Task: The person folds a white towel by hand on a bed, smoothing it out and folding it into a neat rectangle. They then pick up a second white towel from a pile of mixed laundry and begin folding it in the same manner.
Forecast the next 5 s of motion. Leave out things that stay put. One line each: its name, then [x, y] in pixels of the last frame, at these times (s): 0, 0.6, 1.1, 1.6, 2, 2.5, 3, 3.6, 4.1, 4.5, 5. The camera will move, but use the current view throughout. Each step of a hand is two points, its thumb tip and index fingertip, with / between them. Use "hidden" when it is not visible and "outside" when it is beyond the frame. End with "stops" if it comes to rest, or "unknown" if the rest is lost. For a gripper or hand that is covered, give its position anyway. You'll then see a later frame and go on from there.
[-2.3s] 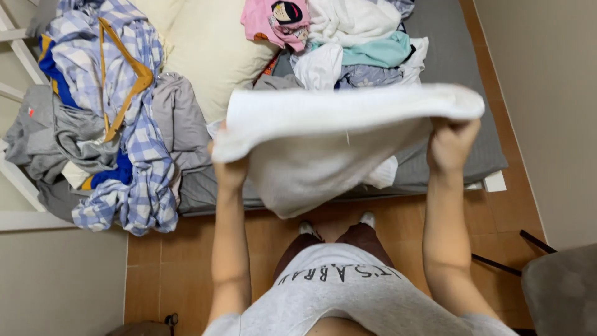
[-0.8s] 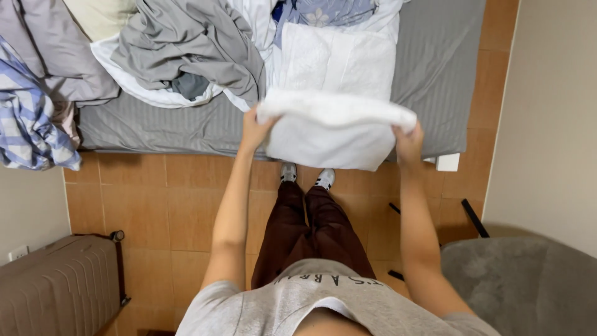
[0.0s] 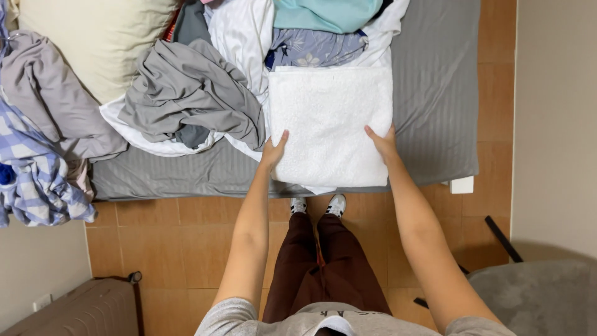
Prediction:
white towel: [330, 126] [383, 149] [408, 167] [452, 120] stops
left hand: [288, 133]/[279, 134] [342, 174]/[332, 161] [370, 198]/[350, 176] [377, 243]/[392, 211] [350, 252]/[348, 225] [271, 178]/[238, 154] outside outside outside outside [175, 24]/[190, 7]
right hand: [365, 128]/[383, 119] [440, 163]/[450, 151] [419, 206]/[454, 185] [396, 228]/[425, 209] [354, 230]/[377, 203] [280, 160]/[296, 123] outside outside outside outside [223, 48]/[221, 0]

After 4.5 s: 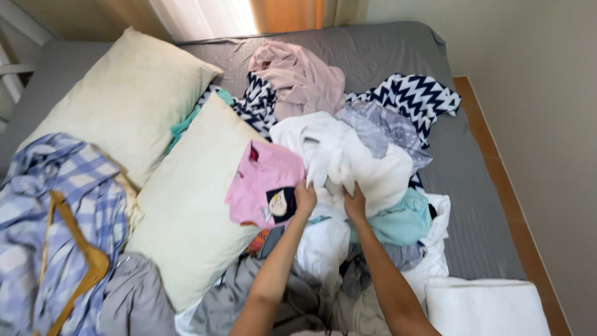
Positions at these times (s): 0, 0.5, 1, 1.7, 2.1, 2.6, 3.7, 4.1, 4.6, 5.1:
white towel: [340, 161] [337, 200] [358, 266] [354, 259] [352, 250] [348, 251] [352, 318] [347, 323] [352, 329] [349, 314]
left hand: [312, 182]/[308, 179] [315, 279]/[321, 265] outside outside outside outside outside outside outside outside
right hand: [343, 186]/[349, 178] [355, 299]/[356, 272] outside outside/[401, 318] [369, 318]/[380, 311] outside outside outside outside outside

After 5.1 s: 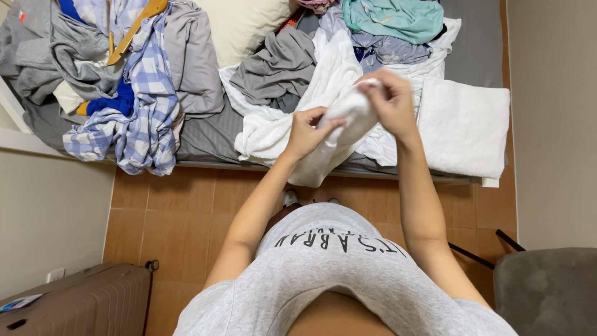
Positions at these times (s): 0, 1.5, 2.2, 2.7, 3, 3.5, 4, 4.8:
white towel: [322, 121] [326, 114] [326, 112] [343, 113] [352, 109] [340, 119] [357, 115] [344, 108]
left hand: [340, 123]/[338, 118] [305, 141]/[302, 139] [317, 158]/[314, 156] [337, 125]/[337, 118] [306, 135]/[307, 128] [335, 121]/[333, 108] [298, 136]/[295, 133] [306, 76]/[305, 79]
right hand: [360, 95]/[357, 92] [355, 130]/[347, 124] [364, 128]/[358, 125] [344, 136]/[342, 130] [383, 99]/[381, 96] [343, 124]/[341, 120] [402, 81]/[401, 79] [363, 68]/[368, 70]

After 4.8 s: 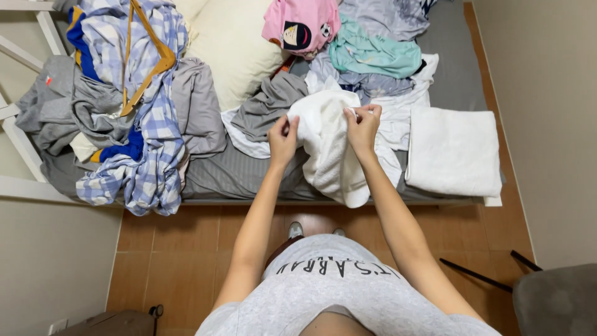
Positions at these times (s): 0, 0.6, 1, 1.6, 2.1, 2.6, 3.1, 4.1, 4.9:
white towel: [333, 145] [334, 151] [337, 151] [327, 152] [320, 149] [317, 154] [318, 153] [317, 157] [315, 149]
left hand: [296, 120]/[295, 123] [328, 123]/[327, 117] [330, 135]/[329, 128] [299, 115]/[300, 111] [303, 123]/[304, 120] [304, 127]/[305, 123] [303, 123]/[304, 120] [329, 154]/[332, 143] [289, 132]/[289, 125]
right hand: [346, 109]/[351, 110] [336, 122]/[336, 122] [341, 134]/[336, 127] [333, 152]/[342, 141] [326, 149]/[325, 145] [328, 147]/[332, 137] [336, 163]/[326, 154] [332, 139]/[339, 136] [340, 188]/[343, 167]

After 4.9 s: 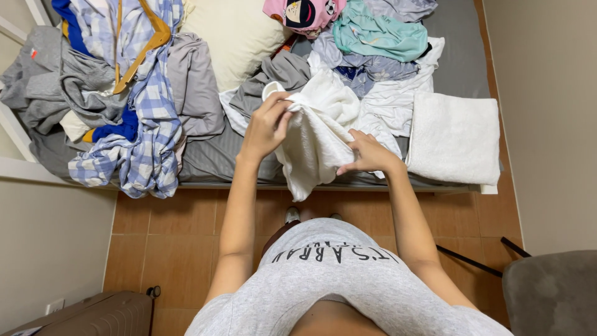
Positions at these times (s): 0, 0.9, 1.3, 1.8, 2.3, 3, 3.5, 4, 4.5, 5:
white towel: [315, 133] [320, 140] [321, 137] [318, 130] [329, 111] [330, 145] [324, 144] [323, 146] [308, 131] [321, 96]
left hand: [290, 113]/[290, 106] [326, 147]/[324, 143] [318, 131]/[320, 124] [286, 111]/[287, 102] [279, 83]/[277, 84] [320, 103]/[316, 98] [322, 112]/[319, 101] [326, 127]/[324, 112] [269, 87]/[267, 71] [251, 59]/[244, 41]
right hand: [339, 173]/[343, 152] [340, 147]/[350, 139] [350, 155]/[354, 148] [382, 139]/[386, 136] [402, 119]/[399, 113] [356, 119]/[347, 113] [339, 125]/[341, 115] [332, 118]/[341, 113] [353, 162]/[353, 134] [373, 92]/[390, 87]

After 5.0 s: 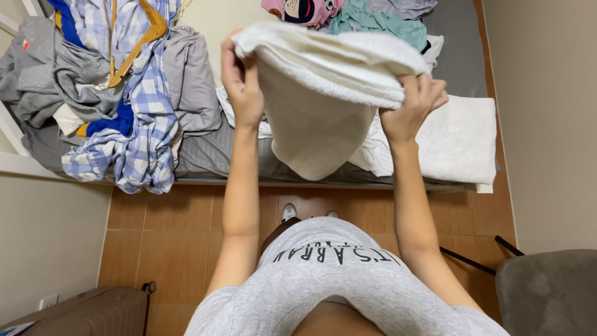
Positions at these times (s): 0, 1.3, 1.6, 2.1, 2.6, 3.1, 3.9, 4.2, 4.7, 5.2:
white towel: [325, 93] [327, 129] [328, 130] [331, 127] [335, 128] [336, 130] [332, 131] [328, 131] [326, 130] [323, 142]
left hand: [253, 55]/[246, 36] [289, 99]/[289, 87] [293, 103]/[293, 90] [283, 100]/[281, 87] [278, 101]/[277, 89] [292, 106]/[292, 95] [292, 108]/[292, 97] [276, 106]/[275, 95] [263, 106]/[261, 95] [322, 133]/[326, 117]
right hand: [377, 89]/[395, 84] [352, 136]/[374, 139] [364, 148]/[380, 144] [399, 120]/[398, 127] [413, 118]/[410, 125] [409, 126]/[414, 127] [369, 158]/[387, 127] [384, 139]/[384, 137] [408, 114]/[411, 112] [328, 133]/[333, 121]

